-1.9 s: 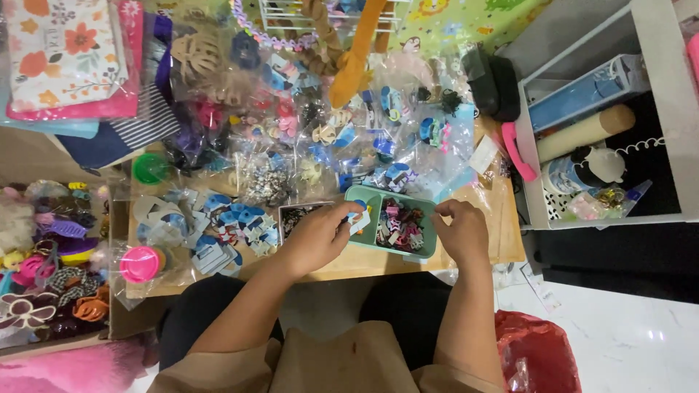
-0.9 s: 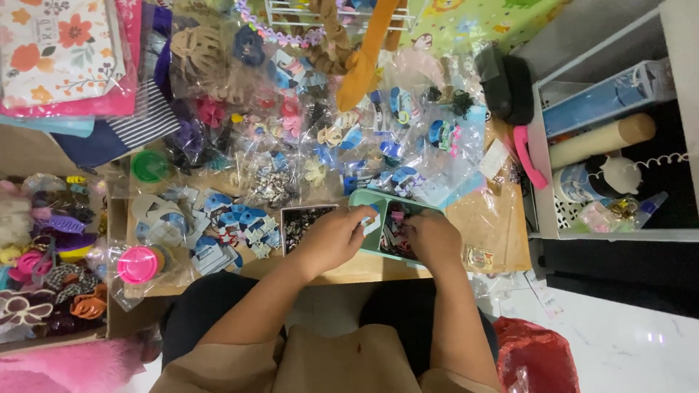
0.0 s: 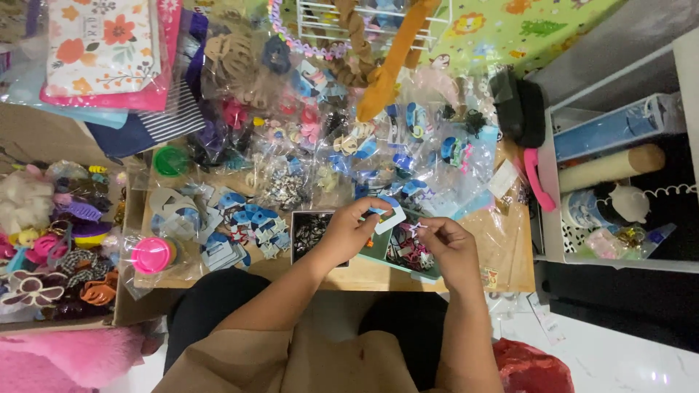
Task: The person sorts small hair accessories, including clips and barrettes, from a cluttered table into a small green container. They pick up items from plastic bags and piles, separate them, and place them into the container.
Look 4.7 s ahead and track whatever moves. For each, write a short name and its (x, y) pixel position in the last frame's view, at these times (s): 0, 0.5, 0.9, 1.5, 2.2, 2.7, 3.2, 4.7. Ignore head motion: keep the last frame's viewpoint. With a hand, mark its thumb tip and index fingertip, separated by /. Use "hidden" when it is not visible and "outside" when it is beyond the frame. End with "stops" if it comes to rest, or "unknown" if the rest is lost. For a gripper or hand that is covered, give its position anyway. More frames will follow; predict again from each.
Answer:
small lilac hair clip: (414, 227) (407, 220) (403, 217) (395, 218) (390, 221) (395, 220) (392, 218) (398, 225)
left hand: (375, 218)/(390, 209) (373, 218)/(390, 207) (376, 220)/(391, 209) (384, 213)/(381, 214) (386, 214)/(383, 204) (384, 214)/(391, 201) (380, 217)/(398, 210) (382, 222)/(400, 219)
right hand: (419, 231)/(420, 221) (415, 220)/(414, 214) (411, 220)/(411, 213) (401, 222)/(403, 216) (395, 223)/(396, 219) (403, 224)/(401, 218) (441, 246)/(444, 241) (411, 257)/(417, 249)

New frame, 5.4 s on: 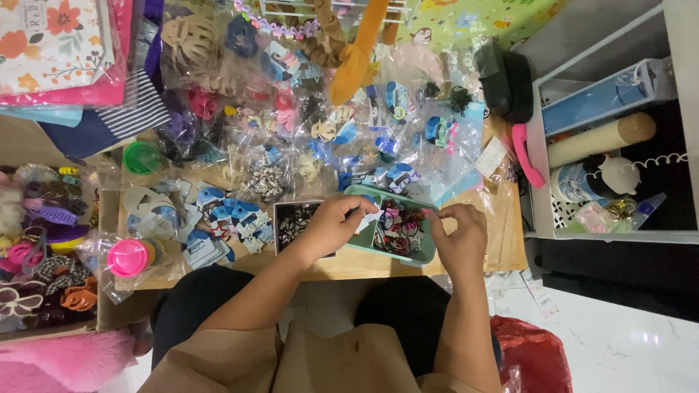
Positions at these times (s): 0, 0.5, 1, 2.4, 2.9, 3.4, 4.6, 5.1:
blue and white display card: (368, 216) (376, 234) (372, 226) (372, 224) (380, 212) (375, 200) (371, 195) (371, 195)
small pink hair clip: (427, 213) (392, 227) (387, 223) hidden hidden hidden hidden hidden
small pink hair clip: hidden hidden hidden (402, 224) (401, 221) (389, 217) (380, 203) (379, 207)
left hand: (359, 206)/(379, 206) (388, 218)/(390, 225) (384, 214)/(380, 221) (381, 221)/(381, 217) (368, 212)/(383, 207) (359, 206)/(377, 182) (371, 210)/(376, 182) (370, 208)/(376, 184)
right hand: (432, 215)/(437, 217) (395, 229)/(389, 228) (395, 225)/(392, 221) (406, 228)/(407, 225) (408, 223)/(409, 219) (394, 219)/(395, 217) (378, 207)/(381, 207) (385, 209)/(382, 207)

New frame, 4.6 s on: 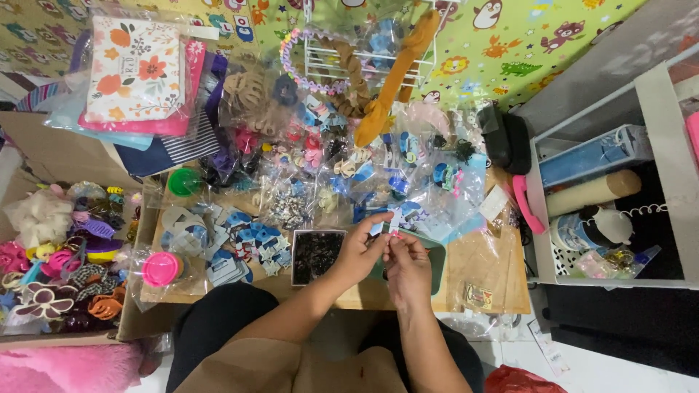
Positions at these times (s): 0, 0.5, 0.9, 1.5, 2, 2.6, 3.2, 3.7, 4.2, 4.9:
blue and white display card: (388, 224) (388, 224) (388, 226) (378, 227) (355, 241) (259, 235) hidden hidden hidden hidden
small pink hair clip: (394, 234) (393, 237) (394, 234) (385, 235) (360, 255) hidden hidden hidden hidden hidden
left hand: (387, 237)/(392, 213) (386, 236)/(392, 214) (387, 236)/(391, 217) (377, 235)/(385, 219) (340, 247)/(349, 213) (243, 232)/(252, 221) (243, 229)/(251, 221) (244, 226)/(248, 222) (246, 229)/(250, 219) (245, 237)/(248, 222)
right hand: (392, 237)/(395, 237) (398, 239)/(396, 237) (399, 238)/(398, 234) (402, 236)/(401, 233) (375, 235)/(374, 230) (302, 252)/(300, 244) (273, 264)/(272, 254) (272, 272)/(267, 256) (272, 271)/(269, 259) (287, 276)/(286, 262)

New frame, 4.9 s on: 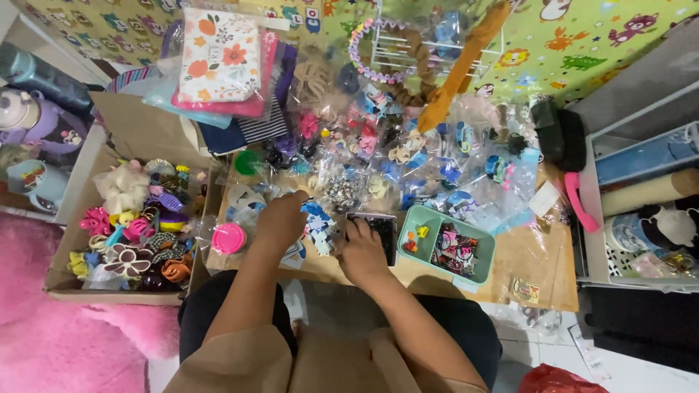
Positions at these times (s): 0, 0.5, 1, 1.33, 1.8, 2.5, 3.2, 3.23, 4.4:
left hand: (304, 216)/(305, 203) (356, 232)/(359, 215) (409, 245)/(410, 228) (423, 252)/(427, 238) (444, 269)/(447, 255) (448, 269)/(450, 258) (439, 251)/(442, 240) (437, 250)/(440, 239) (283, 230)/(281, 217)
right hand: (338, 256)/(337, 243) (362, 266)/(358, 248) (419, 268)/(417, 247) (524, 261)/(532, 250) (497, 273)/(523, 259) (507, 266)/(518, 267) (518, 259)/(527, 255) (517, 258)/(524, 256) (334, 260)/(336, 250)

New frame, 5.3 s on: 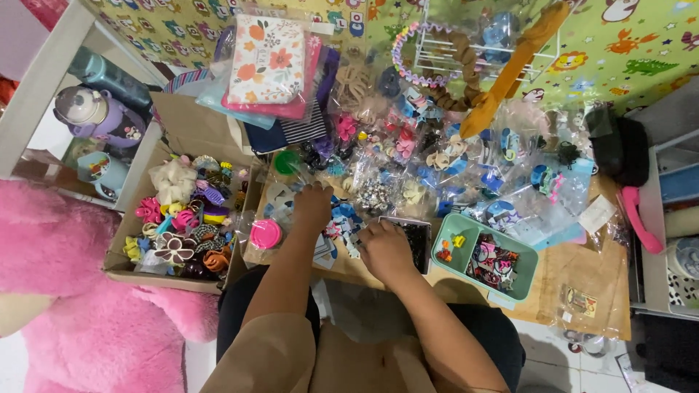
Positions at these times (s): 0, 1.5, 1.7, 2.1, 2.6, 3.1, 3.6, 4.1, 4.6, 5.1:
left hand: (325, 203)/(327, 196) (321, 183)/(323, 178) (324, 182)/(329, 178) (327, 178)/(327, 178) (326, 196)/(328, 180) (322, 190)/(325, 173) (325, 189)/(327, 173) (324, 187)/(327, 172) (321, 187)/(323, 171) (329, 199)/(333, 183)
right hand: (361, 251)/(362, 240) (370, 236)/(370, 226) (367, 240)/(369, 229) (368, 240)/(369, 231) (338, 252)/(338, 243) (310, 244)/(318, 231) (306, 240)/(321, 226) (304, 237)/(319, 221) (312, 235)/(320, 228) (342, 211)/(343, 212)

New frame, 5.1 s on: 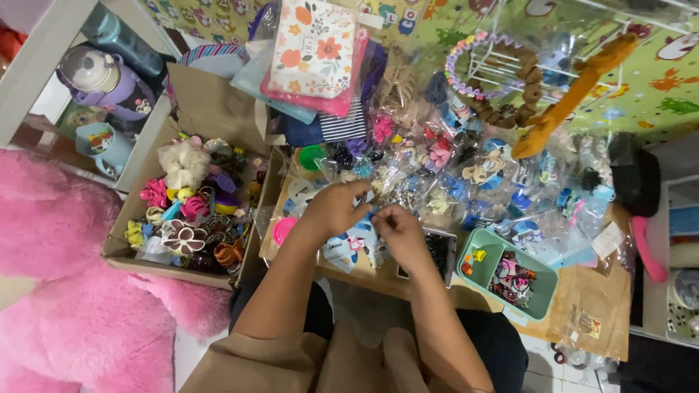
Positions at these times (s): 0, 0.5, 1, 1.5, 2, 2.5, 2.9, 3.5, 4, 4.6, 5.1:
blue and white display card: (371, 216) (412, 216) (419, 222) (417, 225) (433, 224) (470, 233) (495, 248) (516, 269) (508, 251) stops
left hand: (367, 207)/(370, 189) (405, 222)/(410, 204) (403, 218)/(406, 209) (334, 218)/(335, 218) (435, 230)/(448, 207) (470, 234)/(486, 211) (498, 254)/(522, 233) (522, 273)/(539, 259) (502, 252)/(519, 241) stops
right hand: (375, 219)/(375, 219) (418, 226)/(428, 212) (424, 227)/(429, 220) (429, 228)/(428, 222) (443, 227)/(439, 218) (486, 236)/(481, 233) (505, 249)/(497, 248) (524, 271)/(520, 265) (557, 273)/(554, 266) (528, 287)/(527, 281) (516, 282)/(515, 277)

